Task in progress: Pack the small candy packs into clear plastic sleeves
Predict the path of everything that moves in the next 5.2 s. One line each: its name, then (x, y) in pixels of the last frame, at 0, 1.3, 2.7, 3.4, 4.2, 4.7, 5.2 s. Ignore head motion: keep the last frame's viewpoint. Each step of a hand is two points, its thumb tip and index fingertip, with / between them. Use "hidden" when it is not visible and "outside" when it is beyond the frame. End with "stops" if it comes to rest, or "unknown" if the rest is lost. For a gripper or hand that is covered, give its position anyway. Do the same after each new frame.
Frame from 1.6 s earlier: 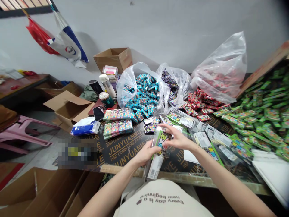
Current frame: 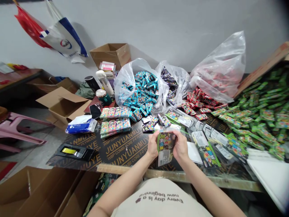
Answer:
clear sleeve with printed card: (165, 148) (162, 154) (136, 148) (137, 150) (139, 154) (140, 156) (140, 152)
blue candy pack: hidden hidden (158, 135) (158, 149) (160, 153) (161, 157) (164, 150)
right hand: (174, 131)/(169, 133) (173, 143)/(168, 139) (160, 143)/(161, 127) (161, 159)/(157, 142) (164, 163)/(158, 144) (165, 166)/(156, 154) (166, 156)/(161, 145)

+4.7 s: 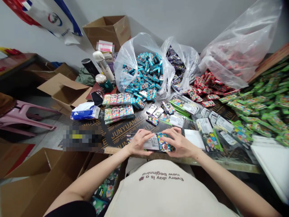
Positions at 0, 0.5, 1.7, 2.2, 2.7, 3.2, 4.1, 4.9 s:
clear sleeve with printed card: (144, 141) (145, 137) (146, 133) (147, 135) (149, 133) (150, 132) (154, 134) (149, 135)
blue candy pack: (165, 142) (168, 136) hidden hidden hidden hidden hidden hidden
purple candy pack: hidden hidden (165, 117) (166, 122) (174, 126) (170, 132) hidden hidden
red candy pack: hidden hidden hidden hidden hidden hidden (214, 96) (178, 131)
left hand: (152, 153)/(154, 136) (153, 146)/(150, 122) (158, 140)/(156, 120) (164, 120)/(165, 123) (163, 139)/(162, 124) (159, 141)/(159, 119) (161, 143)/(171, 129) (162, 146)/(165, 136)
right hand: (169, 150)/(160, 139) (170, 141)/(165, 131) (167, 120)/(167, 112) (166, 132)/(162, 126) (174, 133)/(175, 120) (172, 140)/(173, 124) (207, 100)/(217, 93) (178, 137)/(178, 123)

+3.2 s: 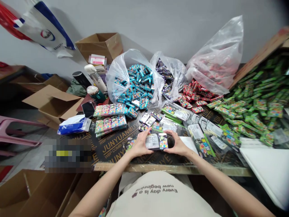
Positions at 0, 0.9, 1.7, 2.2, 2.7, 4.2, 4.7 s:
red candy pack: hidden (202, 103) (171, 139) (166, 144) (167, 141) hidden hidden
green candy pack: hidden hidden hidden hidden hidden (188, 124) (159, 132)
left hand: (152, 151)/(152, 128) (156, 154)/(165, 138) (156, 156)/(159, 145) (157, 154)/(157, 130) (158, 151)/(157, 127) (170, 133)/(168, 129) (159, 131)/(161, 131)
right hand: (166, 150)/(166, 133) (196, 107)/(204, 100) (172, 146)/(170, 131) (166, 153)/(166, 137) (169, 152)/(167, 132) (194, 121)/(191, 114) (163, 142)/(164, 127)

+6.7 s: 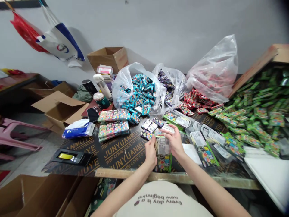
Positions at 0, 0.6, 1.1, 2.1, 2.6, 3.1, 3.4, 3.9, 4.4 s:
clear sleeve with printed card: (163, 154) (165, 155) (166, 156) (166, 156) (165, 155) (165, 155) (164, 156) (162, 155) (139, 152)
left hand: (155, 137)/(160, 138) (163, 138)/(162, 137) (165, 142)/(166, 143) (164, 140)/(171, 140) (164, 140)/(167, 140) (164, 141)/(164, 142) (164, 144)/(165, 141) (162, 139)/(164, 136) (147, 162)/(153, 149)
right hand: (165, 134)/(170, 125) (172, 137)/(169, 136) (174, 143)/(170, 141) (190, 145)/(188, 144) (190, 146)/(189, 145) (184, 136)/(185, 138) (165, 137)/(169, 138) (172, 133)/(171, 129) (194, 148)/(192, 146)

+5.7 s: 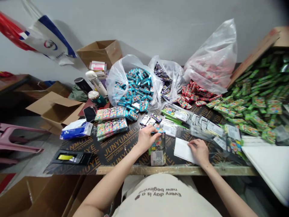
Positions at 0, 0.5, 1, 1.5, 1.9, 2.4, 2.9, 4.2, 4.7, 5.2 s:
clear sleeve with printed card: (158, 149) (158, 150) (157, 151) (157, 150) (155, 150) (110, 129) (111, 126) stops
white sticker sheet: (186, 151) (187, 152) (187, 152) (187, 152) (187, 152) (187, 152) (187, 150) (167, 134) (167, 131) (176, 145)
left hand: (160, 134)/(158, 135) (160, 136)/(160, 135) (158, 138)/(160, 138) (154, 138)/(155, 139) (158, 139)/(155, 137) (117, 117)/(120, 108) (116, 129)/(115, 120) (153, 130)/(154, 125) (161, 137)/(159, 130) (165, 137)/(163, 139)
right hand: (189, 144)/(190, 145) (173, 133)/(177, 125) (168, 132)/(166, 125) (153, 134)/(158, 136) (152, 133)/(156, 132) (173, 128)/(172, 124) (186, 145)/(186, 136) (177, 141)/(176, 130) (178, 139)/(176, 132) (184, 138)/(183, 141)

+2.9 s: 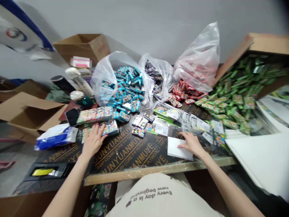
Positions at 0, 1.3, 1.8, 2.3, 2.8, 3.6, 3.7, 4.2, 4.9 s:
white sticker sheet: (180, 148) (161, 136) (162, 134) (171, 148) (187, 150) (178, 148) (183, 153) stops
clear sleeve with printed card: (219, 133) (219, 133) (219, 133) (219, 133) (218, 133) (182, 136) (183, 136) (181, 136) (186, 146)
left hand: (106, 133)/(104, 123) (146, 132)/(147, 127) (155, 139)/(153, 131) (159, 138)/(157, 140) (172, 141)/(170, 144) (169, 138)/(167, 136) (163, 135)/(162, 131) (153, 137)/(153, 132) (156, 125)/(157, 119)
right hand: (179, 144)/(179, 135) (170, 141)/(169, 130) (171, 139)/(169, 132) (177, 138)/(176, 140) (213, 145)/(218, 132) (176, 153)/(179, 145) (179, 151)/(180, 146) (180, 138)/(186, 126) (180, 135)/(181, 129)

